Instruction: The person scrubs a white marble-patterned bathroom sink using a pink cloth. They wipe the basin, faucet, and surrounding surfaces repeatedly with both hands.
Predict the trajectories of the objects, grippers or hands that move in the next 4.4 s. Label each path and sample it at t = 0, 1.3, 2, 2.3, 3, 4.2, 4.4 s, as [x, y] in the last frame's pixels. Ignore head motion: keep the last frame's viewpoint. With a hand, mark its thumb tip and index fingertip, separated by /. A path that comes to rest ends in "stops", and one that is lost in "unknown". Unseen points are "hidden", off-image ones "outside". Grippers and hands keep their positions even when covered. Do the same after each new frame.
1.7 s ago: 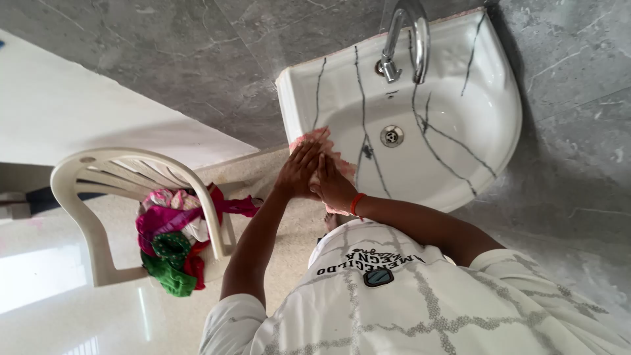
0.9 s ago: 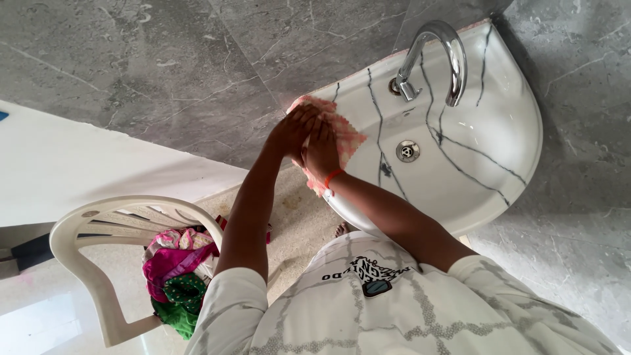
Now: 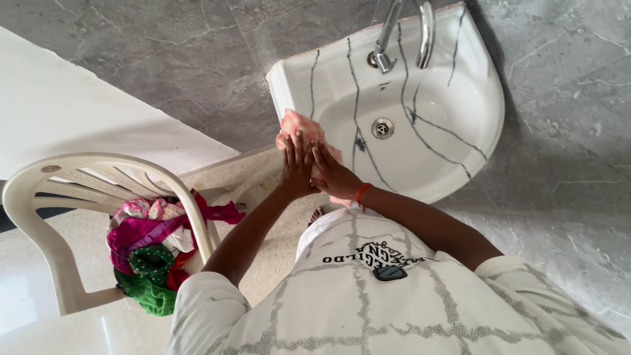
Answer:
pink checkered cloth: [311, 150] [421, 167] [473, 118] [470, 92] [463, 63] [450, 169] [395, 193]
left hand: [325, 187]/[311, 140] [403, 211]/[418, 193] [483, 162]/[476, 135] [499, 131]/[481, 109] [514, 95]/[488, 65] [432, 216]/[443, 182] [386, 215]/[385, 191]
right hand: [312, 184]/[317, 149] [423, 165]/[450, 148] [484, 111]/[501, 81] [477, 77]/[492, 44] [469, 42]/[469, 17] [434, 172]/[434, 159] [389, 206]/[384, 192]

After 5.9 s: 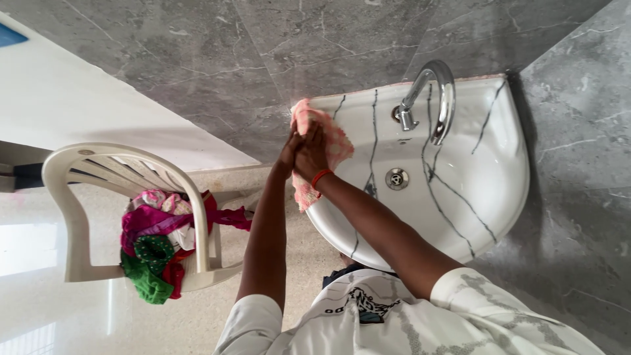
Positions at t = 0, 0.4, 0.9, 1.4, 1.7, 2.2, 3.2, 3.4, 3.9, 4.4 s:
pink checkered cloth: [319, 148] [316, 182] [338, 219] [323, 177] [322, 148] [325, 164] [326, 177] [329, 164] [329, 147] [329, 174]
left hand: [300, 133]/[296, 118] [295, 176]/[302, 172] [338, 224]/[324, 201] [313, 164]/[322, 152] [315, 122]/[311, 104] [315, 148]/[316, 131] [346, 174]/[325, 144] [343, 156]/[328, 127] [334, 130]/[327, 108] [337, 164]/[315, 135]
right hand: [295, 146]/[301, 126] [297, 197]/[290, 177] [336, 254]/[338, 221] [299, 193]/[308, 162] [296, 154]/[305, 124] [298, 171]/[310, 141] [311, 198]/[312, 174] [306, 178]/[313, 155] [302, 146]/[306, 123] [311, 190]/[315, 161]

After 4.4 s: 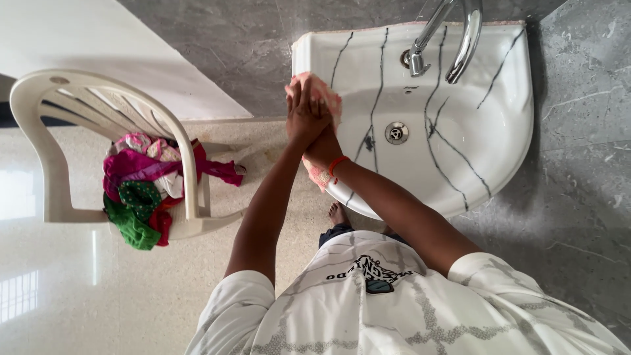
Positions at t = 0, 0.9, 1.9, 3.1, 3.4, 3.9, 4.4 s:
pink checkered cloth: [318, 120] [379, 217] [486, 183] [537, 95] [538, 100] [541, 101] [540, 134]
left hand: [328, 111]/[306, 76] [385, 225]/[360, 195] [500, 199]/[498, 172] [575, 81]/[540, 51] [574, 88]/[544, 52] [579, 98]/[571, 58] [568, 139]/[567, 103]
right hand: [299, 136]/[304, 105] [382, 242]/[369, 221] [515, 172]/[533, 152] [574, 54]/[588, 38] [567, 58]/[578, 37] [596, 58]/[582, 54] [575, 125]/[577, 110]

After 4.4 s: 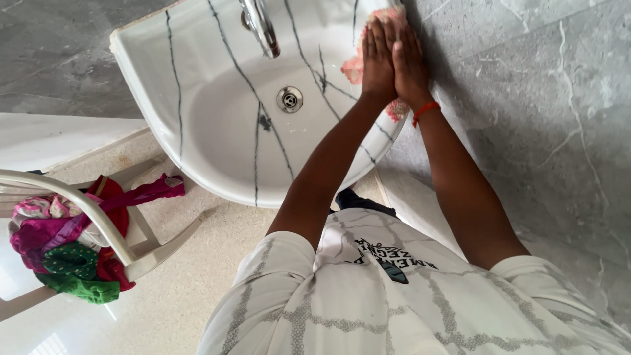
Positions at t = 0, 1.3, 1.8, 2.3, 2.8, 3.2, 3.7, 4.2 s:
pink checkered cloth: [378, 65] [194, 210] [177, 215] [150, 151] [142, 122] [142, 119] [159, 127] [178, 165]
left hand: [409, 61]/[387, 21] [242, 226]/[226, 201] [195, 203]/[149, 190] [169, 139]/[114, 117] [162, 108]/[106, 75] [158, 103]/[106, 75] [165, 127]/[130, 108] [206, 176]/[180, 158]
right hand: [399, 46]/[406, 25] [229, 234]/[209, 211] [160, 217]/[154, 180] [127, 146]/[128, 107] [98, 113]/[102, 67] [92, 114]/[91, 73] [102, 151]/[107, 106] [140, 212]/[140, 174]

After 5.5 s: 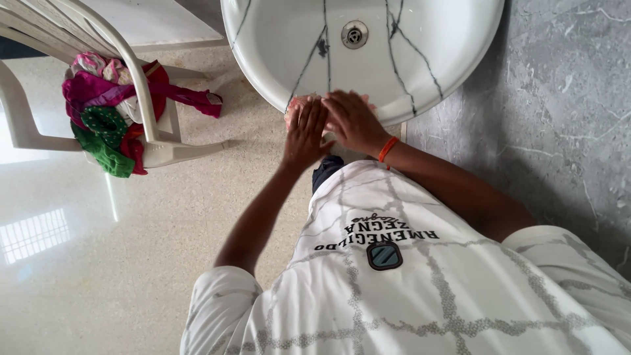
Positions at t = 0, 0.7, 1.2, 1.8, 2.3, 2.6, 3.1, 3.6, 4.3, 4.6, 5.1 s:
pink checkered cloth: [329, 108] [396, 112] [473, 63] [501, 28] [501, 33] [447, 43] [342, 63] [298, 113] [490, 45] outside outside
left hand: [340, 139]/[323, 100] [386, 124]/[383, 118] [471, 73]/[460, 63] [514, 33]/outside [485, 40]/[475, 7] [433, 47]/[418, 17] [334, 95]/[332, 56] [316, 140]/[301, 105] [464, 90]/[459, 67] [535, 49]/[527, 9] [563, 12]/outside
right hand: [327, 124]/[324, 97] [395, 108]/[394, 106] [482, 77]/[498, 59] [480, 11]/outside [429, 24]/outside [381, 36]/[420, 6] [293, 74]/[306, 46] [272, 114]/[277, 103] [472, 62]/[473, 58] [518, 12]/outside outside

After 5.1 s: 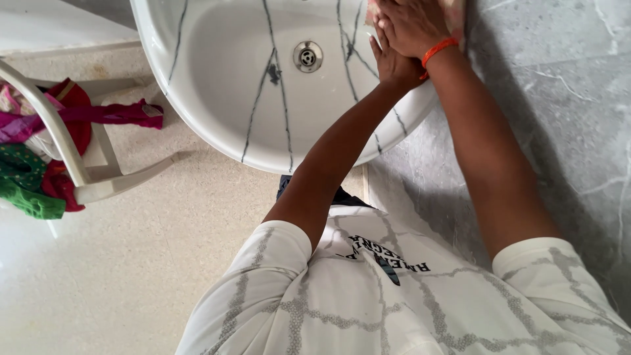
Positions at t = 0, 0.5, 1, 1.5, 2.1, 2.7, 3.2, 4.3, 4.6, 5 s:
pink checkered cloth: [409, 15] [346, 12] [363, 13] [341, 11] [366, 44] [322, 156] [238, 184] [245, 118] [251, 127] [274, 145]
left hand: [437, 66]/[405, 15] [380, 54]/[350, 23] [385, 55]/[372, 30] [395, 51]/[360, 4] [374, 92]/[359, 60] [285, 181]/[286, 165] [196, 154]/[200, 148] [250, 137]/[256, 131] [239, 158]/[242, 151] [270, 142]/[267, 135]
right hand: [385, 20]/[383, 6] [324, 40]/[299, 23] [338, 20]/[332, 8] outside/[371, 11] [372, 44]/[373, 17] [300, 169]/[320, 148] [251, 174]/[253, 169] [265, 145]/[266, 139] [233, 142]/[230, 124] [250, 171]/[257, 142]

